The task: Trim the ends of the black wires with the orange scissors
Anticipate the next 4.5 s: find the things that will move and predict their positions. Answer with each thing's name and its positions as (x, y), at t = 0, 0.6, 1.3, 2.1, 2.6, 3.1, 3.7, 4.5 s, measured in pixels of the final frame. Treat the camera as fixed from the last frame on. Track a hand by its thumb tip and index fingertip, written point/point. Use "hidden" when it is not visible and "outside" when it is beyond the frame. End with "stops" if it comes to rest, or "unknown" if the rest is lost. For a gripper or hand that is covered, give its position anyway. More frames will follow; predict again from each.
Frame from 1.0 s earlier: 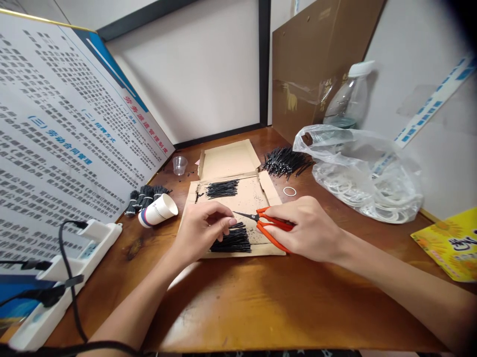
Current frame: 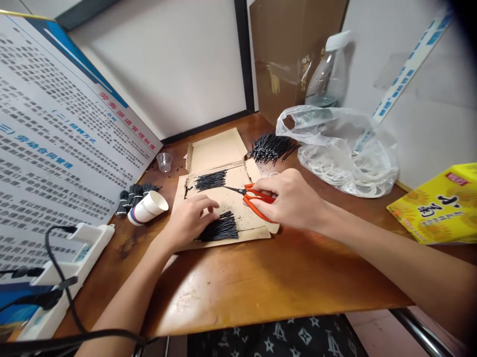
orange-handled scissors: (253, 196) (254, 200) (253, 208) (250, 212) stops
left hand: (218, 213)/(219, 210) (223, 226)/(224, 229) (216, 213)/(219, 214) (216, 212)/(219, 215) (217, 211)/(216, 217) (216, 210)/(217, 216) (217, 211)/(221, 217) (217, 211)/(221, 219)
right hand: (250, 196)/(259, 202) (251, 199)/(256, 204) (247, 209)/(250, 210) (246, 214)/(248, 214) (245, 213)/(251, 216) (247, 213)/(248, 213) stops

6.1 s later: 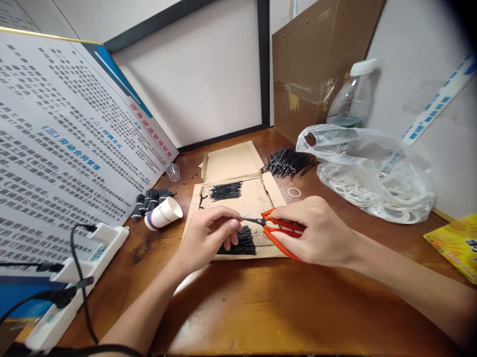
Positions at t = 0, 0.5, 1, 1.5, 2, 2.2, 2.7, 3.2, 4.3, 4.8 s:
orange-handled scissors: (273, 226) (272, 228) (277, 215) (281, 201) (281, 203) (281, 203) (279, 206) (276, 217) (273, 226) (276, 209)
short black wire: (234, 219) (234, 220) (225, 211) (232, 188) hidden hidden hidden hidden hidden hidden
short black wire: hidden hidden hidden hidden hidden hidden hidden (234, 216) (233, 220) (226, 196)
left hand: (242, 222)/(244, 226) (240, 222)/(243, 228) (230, 213)/(230, 213) (228, 189)/(230, 191) (239, 235)/(238, 237) (241, 236)/(240, 236) (239, 237)/(238, 242) (237, 221)/(240, 219) (243, 224)/(239, 225) (223, 198)/(227, 200)
right hand: (273, 229)/(271, 230) (269, 227)/(270, 231) (277, 214)/(280, 218) (280, 202)/(292, 210) (277, 203)/(287, 209) (277, 204)/(287, 210) (276, 207)/(286, 213) (268, 221)/(279, 228) (271, 226)/(273, 231) (271, 211)/(287, 220)

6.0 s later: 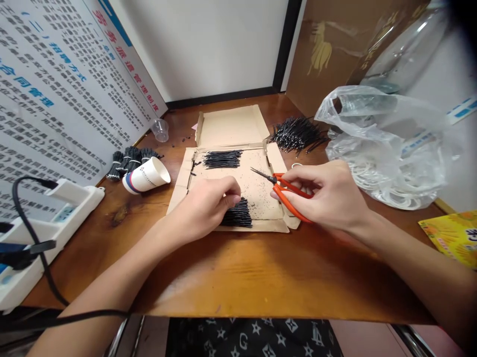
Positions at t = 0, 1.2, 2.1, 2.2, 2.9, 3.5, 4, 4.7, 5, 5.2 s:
orange-handled scissors: (284, 187) (277, 200) (276, 200) (276, 200) (277, 200) (278, 198) (277, 197) (285, 179) stops
short black wire: hidden (234, 186) (235, 186) (235, 186) (236, 186) (235, 187) (235, 186) (229, 157) hidden hidden
left hand: (235, 197)/(236, 204) (242, 188)/(242, 194) (239, 189)/(242, 193) (237, 189)/(242, 192) (236, 186)/(243, 192) (237, 188)/(245, 195) (236, 187)/(243, 194) (226, 154)/(227, 159) (222, 182)/(224, 185) (224, 189)/(226, 191)
right hand: (275, 190)/(284, 194) (274, 201)/(279, 209) (275, 200)/(278, 208) (274, 199)/(279, 209) (273, 199)/(273, 203) (277, 196)/(278, 204) (275, 194)/(278, 204) (283, 177)/(288, 186) stops

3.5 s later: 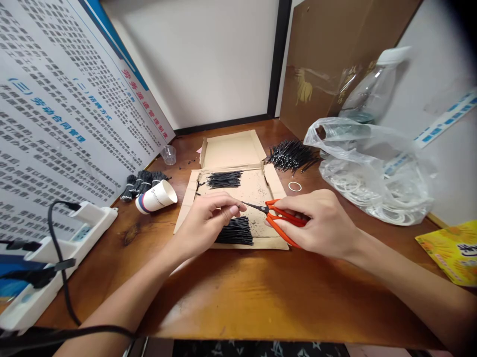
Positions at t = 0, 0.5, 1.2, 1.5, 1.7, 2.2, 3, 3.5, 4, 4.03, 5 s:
orange-handled scissors: (277, 216) (275, 215) (282, 198) (281, 199) (281, 200) (276, 204) (274, 208) (275, 209) (274, 212) stops
short black wire: (238, 206) (237, 206) (232, 178) hidden hidden hidden hidden hidden hidden hidden hidden
left hand: (239, 208)/(246, 214) (238, 207)/(244, 213) (229, 175)/(231, 179) (227, 201)/(228, 204) (229, 207)/(230, 210) (225, 193)/(230, 186) (238, 223)/(238, 223) (233, 215)/(237, 220) (234, 208)/(239, 214) (235, 208)/(240, 214) (239, 210)/(243, 216)
right hand: (274, 214)/(277, 221) (273, 213)/(277, 222) (279, 197)/(285, 205) (278, 199)/(283, 204) (278, 199)/(283, 205) (272, 204)/(277, 210) (271, 206)/(275, 209) (271, 209)/(270, 210) (270, 214)/(270, 213) (270, 214)/(270, 214) (273, 214)/(272, 217)

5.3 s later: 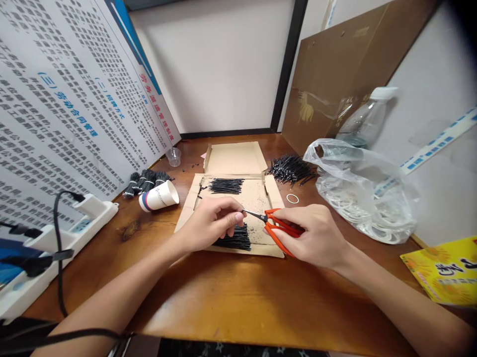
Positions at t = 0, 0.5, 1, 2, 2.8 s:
orange-handled scissors: (274, 224) (277, 215) (276, 215) (270, 226) (269, 225)
short black wire: (238, 211) (222, 196) (227, 200) hidden hidden
left hand: (244, 216)/(244, 221) (224, 198)/(225, 198) (225, 199)/(227, 203) (239, 234)/(237, 236) (237, 234)/(239, 237)
right hand: (271, 224)/(269, 226) (274, 215)/(274, 217) (275, 215)/(274, 215) (269, 226)/(269, 225) (267, 224)/(266, 223)

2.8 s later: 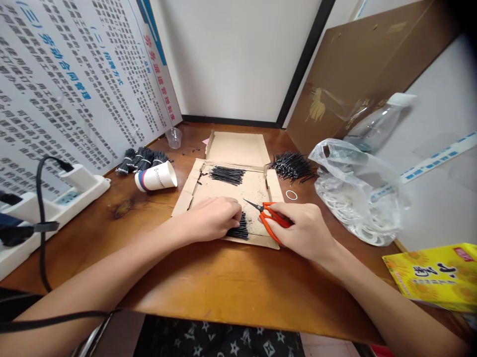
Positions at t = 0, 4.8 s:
left hand: (234, 221)/(236, 224) (212, 176)/(215, 179)

